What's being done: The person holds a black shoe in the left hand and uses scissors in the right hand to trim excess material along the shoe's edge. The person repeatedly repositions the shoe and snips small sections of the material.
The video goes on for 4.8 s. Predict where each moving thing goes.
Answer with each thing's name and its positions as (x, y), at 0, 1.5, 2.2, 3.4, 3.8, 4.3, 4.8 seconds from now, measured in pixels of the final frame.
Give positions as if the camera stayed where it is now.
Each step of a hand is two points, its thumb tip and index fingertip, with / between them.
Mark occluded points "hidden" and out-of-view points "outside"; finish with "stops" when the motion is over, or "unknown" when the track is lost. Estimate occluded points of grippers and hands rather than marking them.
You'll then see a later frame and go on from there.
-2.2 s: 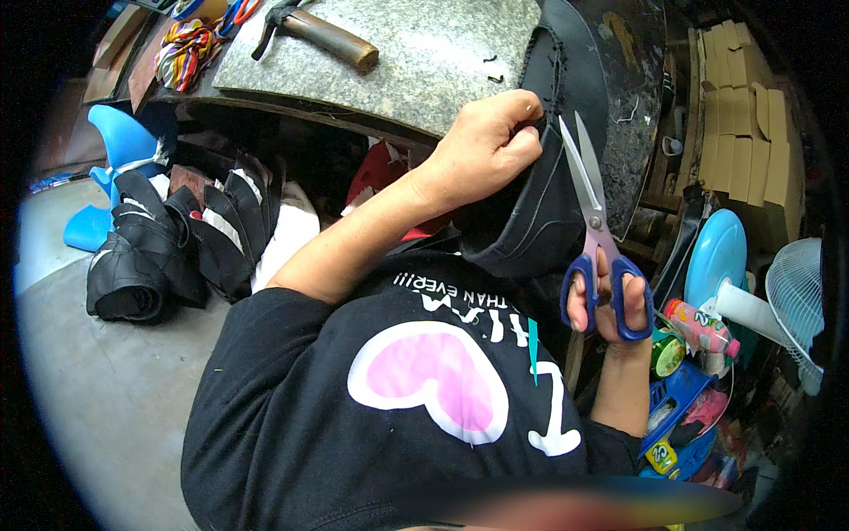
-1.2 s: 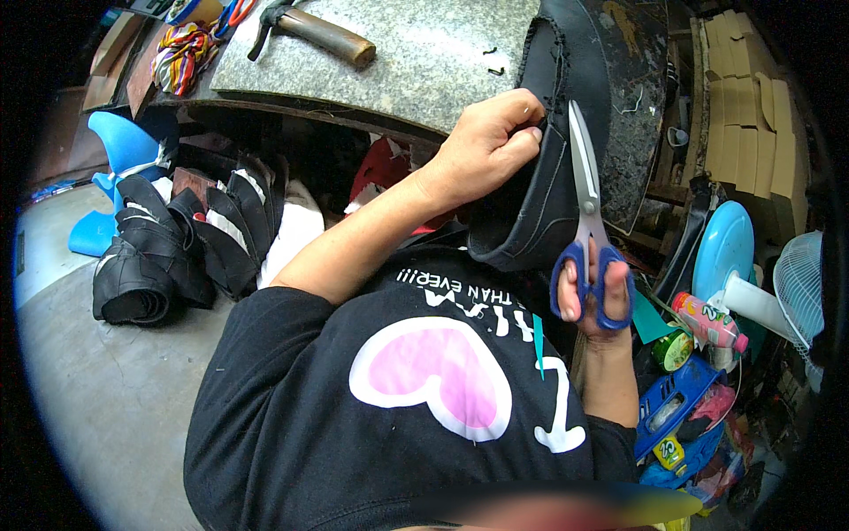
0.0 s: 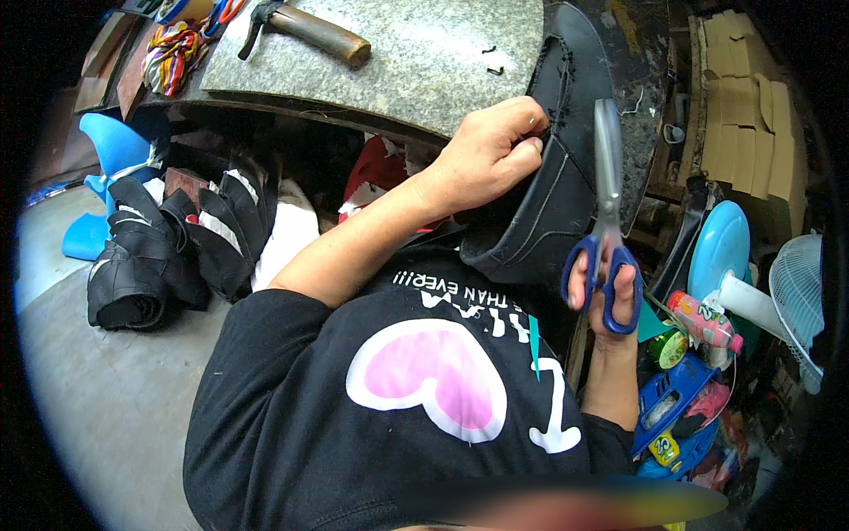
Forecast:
black leather shoe upper: (557, 162) (562, 169) (564, 172) (576, 186) (564, 185) (566, 172) (545, 177)
blue-handled scissors: (608, 215) (597, 236) (599, 223) (679, 176) (667, 136) (686, 152) (672, 146)
left hand: (533, 144)/(533, 133) (537, 140)/(535, 129) (543, 145)/(546, 132) (547, 164)/(553, 150) (541, 115)/(542, 138) (461, 46)/(460, 73) (531, 131)/(515, 115)
right hand: (638, 278)/(582, 261) (655, 278)/(585, 304) (645, 282)/(572, 284) (627, 208)/(632, 185) (611, 172)/(581, 137) (612, 175)/(624, 133) (583, 165)/(602, 130)

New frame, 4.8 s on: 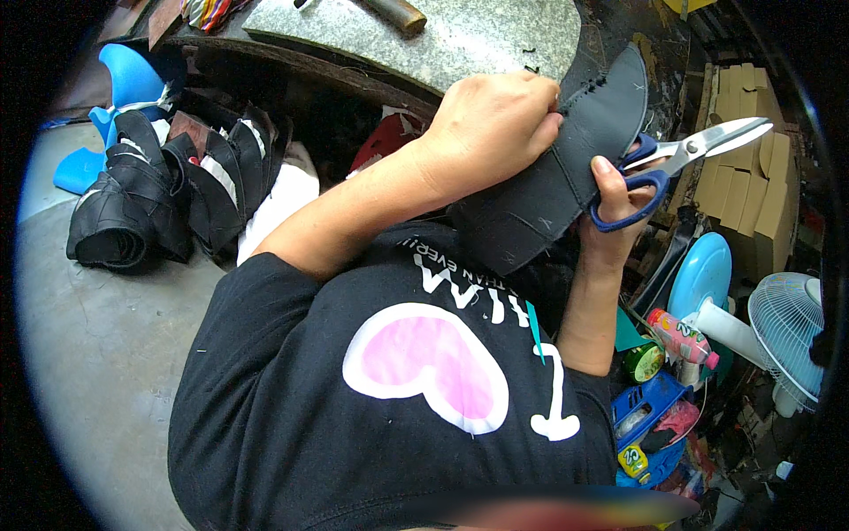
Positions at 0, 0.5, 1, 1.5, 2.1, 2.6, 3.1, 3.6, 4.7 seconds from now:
black leather shoe upper: (564, 166) (553, 171) (552, 164) (550, 167) (552, 167) (565, 177) (568, 181) (570, 168) (592, 175)
blue-handled scissors: (677, 157) (653, 143) (623, 201) (613, 200) (613, 207) (645, 192) (650, 160) (653, 170) (616, 202)
left hand: (559, 122)/(546, 107) (553, 109)/(545, 119) (547, 138)/(551, 109) (551, 135)/(561, 121) (553, 143)/(559, 121) (563, 155)/(568, 132) (555, 166)/(570, 147) (545, 132)/(554, 126) (574, 163)/(585, 153)
right hand: (599, 160)/(617, 135) (592, 150)/(613, 142) (598, 203)/(624, 195) (601, 243)/(641, 236) (602, 253)/(638, 247) (613, 211)/(628, 209) (612, 181)/(619, 154) (609, 191)/(621, 193) (652, 262)/(584, 259)

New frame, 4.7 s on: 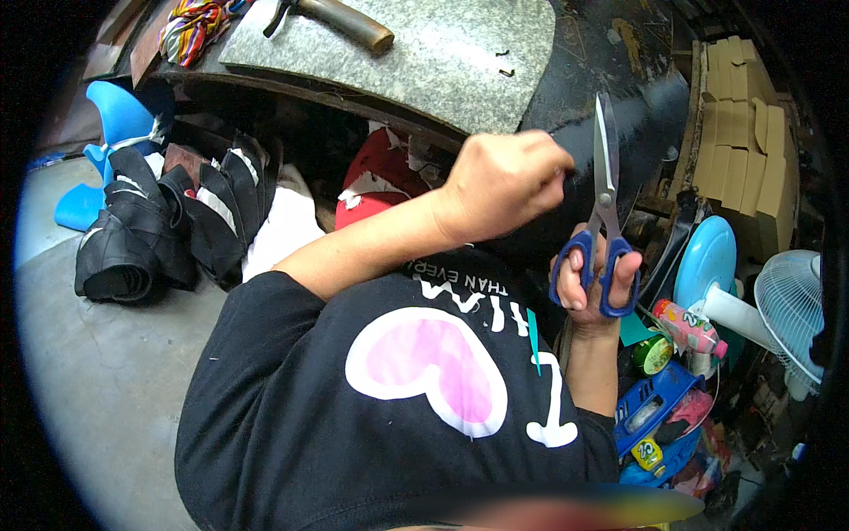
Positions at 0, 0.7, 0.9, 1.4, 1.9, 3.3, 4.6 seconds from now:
black leather shoe upper: (577, 179) (572, 180) (571, 180) (568, 167) (570, 173) (565, 164) (560, 173)
blue-handled scissors: (605, 203) (652, 159) (651, 157) (654, 159) (649, 159) (652, 155) (647, 139)
left hand: (557, 168)/(567, 157) (574, 171)/(582, 161) (590, 156)/(610, 140) (573, 125)/(565, 120) (584, 112)/(584, 103) (594, 107)/(574, 133) (591, 125)/(580, 119)
right hand: (645, 263)/(576, 264) (594, 177)/(618, 165) (594, 176)/(616, 162) (599, 180)/(617, 164) (595, 178)/(613, 162) (601, 177)/(612, 162) (611, 155)/(613, 158)

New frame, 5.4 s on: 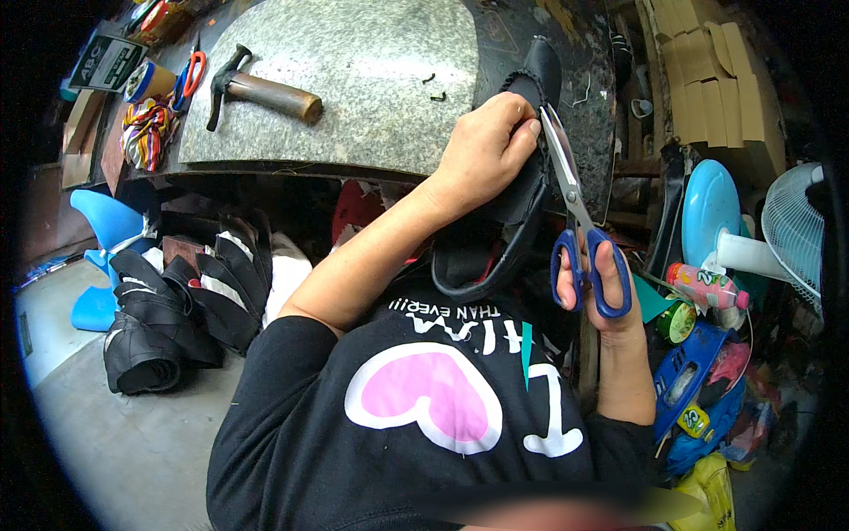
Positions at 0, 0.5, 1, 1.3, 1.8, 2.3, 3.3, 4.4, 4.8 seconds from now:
black leather shoe upper: (523, 179) (522, 180) (522, 181) (523, 183) (522, 185) (522, 182) (523, 184) (515, 203) (494, 197)
blue-handled scissors: (574, 204) (573, 205) (574, 202) (576, 206) (569, 205) (567, 203) (633, 195) (600, 117) (581, 104)
left hand: (534, 123)/(526, 120) (533, 124)/(526, 122) (536, 131)/(529, 121) (539, 134)/(531, 124) (538, 134)/(530, 124) (534, 133)/(526, 125) (544, 113)/(525, 111) (496, 115)/(494, 95) (466, 141)/(456, 128)
right hand: (610, 240)/(566, 263) (609, 240)/(563, 264) (607, 234)/(565, 261) (606, 238)/(568, 263) (590, 239)/(561, 262) (589, 240)/(556, 259) (633, 233)/(602, 230) (564, 156)/(564, 136) (545, 149)/(551, 132)

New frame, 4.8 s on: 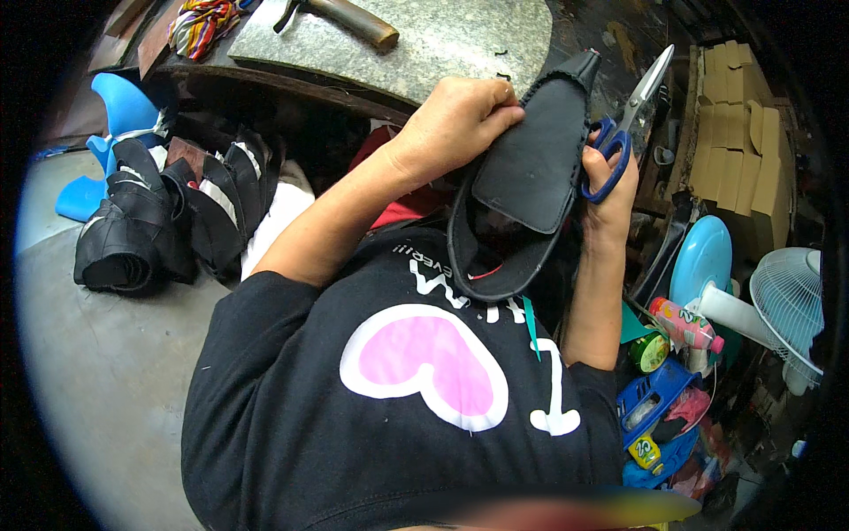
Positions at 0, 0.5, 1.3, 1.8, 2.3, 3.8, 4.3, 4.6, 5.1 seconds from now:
black leather shoe upper: (528, 173) (518, 176) (541, 190) (535, 172) (523, 166) (520, 158) (529, 169) (510, 184) (504, 180)
blue-handled scissors: (626, 119) (618, 118) (643, 149) (643, 150) (626, 133) (616, 120) (621, 121) (616, 113) (619, 126)
left hand: (522, 113)/(514, 101) (505, 108)/(503, 95) (490, 80)/(487, 83) (536, 109)/(521, 103) (498, 123)/(499, 117) (509, 112)/(508, 87) (544, 123)/(540, 73) (568, 149)/(530, 117) (542, 135)/(524, 118)
right hand: (584, 146)/(592, 135) (575, 146)/(584, 136) (600, 167)/(611, 154) (593, 170)/(608, 157) (583, 148)/(592, 140) (577, 134)/(584, 129) (580, 140)/(586, 127) (562, 143)/(581, 124) (571, 159)/(581, 148)

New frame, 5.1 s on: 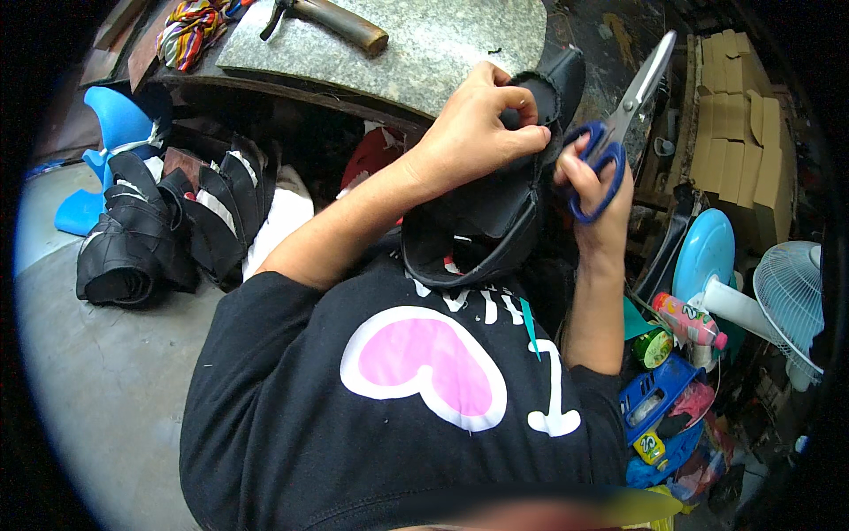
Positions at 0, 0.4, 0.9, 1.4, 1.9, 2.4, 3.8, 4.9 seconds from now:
blue-handled scissors: (618, 125) (574, 207) (568, 199) (573, 198) (569, 205) (571, 198) (600, 193) (626, 109)
left hand: (539, 136)/(520, 118) (539, 124)/(515, 110) (539, 128)/(515, 112) (538, 134)/(514, 114) (532, 130)/(517, 111) (535, 125)/(517, 107) (533, 124)/(520, 103) (517, 101)/(537, 74)
right hand: (569, 160)/(579, 148) (609, 261)/(552, 257) (603, 239)/(549, 250) (607, 226)/(557, 250) (601, 237)/(554, 260) (601, 227)/(553, 249) (603, 236)/(572, 227) (578, 119)/(590, 117)

